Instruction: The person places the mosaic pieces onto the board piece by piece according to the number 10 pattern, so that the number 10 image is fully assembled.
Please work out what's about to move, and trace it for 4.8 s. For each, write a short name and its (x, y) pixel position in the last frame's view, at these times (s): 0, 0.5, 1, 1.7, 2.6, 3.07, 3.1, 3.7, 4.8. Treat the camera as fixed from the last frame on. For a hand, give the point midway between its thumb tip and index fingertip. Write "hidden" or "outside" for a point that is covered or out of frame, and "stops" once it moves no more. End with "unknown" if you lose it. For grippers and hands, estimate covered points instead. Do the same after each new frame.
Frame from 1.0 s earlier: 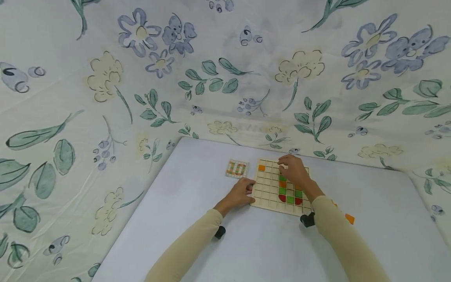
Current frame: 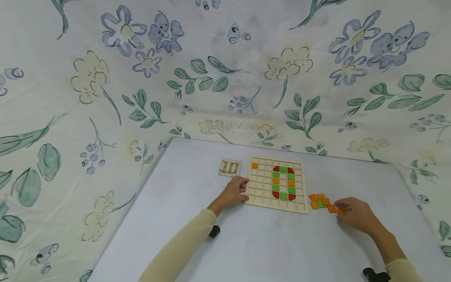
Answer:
orange square tile: (340, 211) (342, 209) (295, 176) (263, 166) stops
orange square tile: (326, 201) (326, 201) (326, 201) (326, 201) hidden hidden hidden (328, 201) (265, 172)
right hand: (322, 209) (324, 208) (279, 175) (249, 167) (262, 166) (304, 189) (306, 191) (313, 200) (250, 173)

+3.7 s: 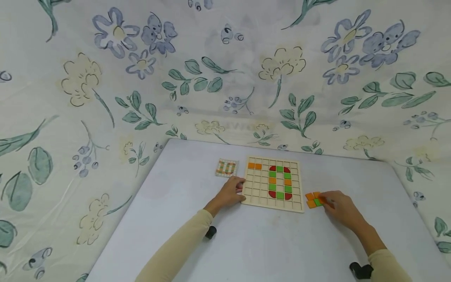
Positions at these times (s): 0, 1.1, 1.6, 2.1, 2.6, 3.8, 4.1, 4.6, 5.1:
orange square tile: (323, 200) (261, 172) (258, 172) stops
orange square tile: (328, 207) (328, 207) (328, 207) (328, 207) (328, 207) (307, 188) (275, 179) (258, 178) (257, 178)
right hand: (309, 199) (246, 174) (245, 174) (246, 175) (292, 182) (290, 186) (260, 178) (242, 178) (245, 182)

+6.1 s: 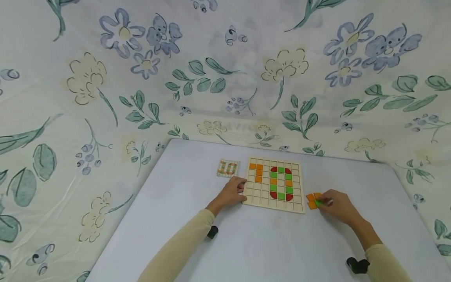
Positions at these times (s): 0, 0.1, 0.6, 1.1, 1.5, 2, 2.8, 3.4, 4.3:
orange square tile: (318, 196) (318, 196) (318, 196) (319, 196) (320, 197) (287, 181) (258, 185) stops
right hand: (305, 201) (305, 199) (302, 195) (302, 196) (303, 198) (272, 183) (245, 188) (279, 187) (294, 197)

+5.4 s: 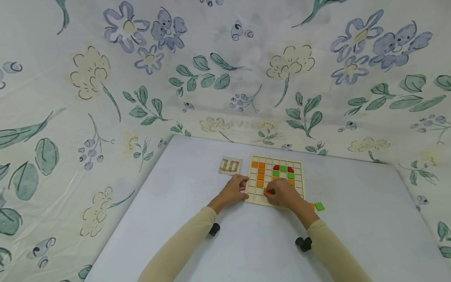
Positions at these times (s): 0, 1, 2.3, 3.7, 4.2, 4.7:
green square tile: (319, 206) hidden (293, 189) (259, 190) stops
right hand: (252, 193) (291, 196) (277, 190) (250, 191) (293, 196) (294, 203)

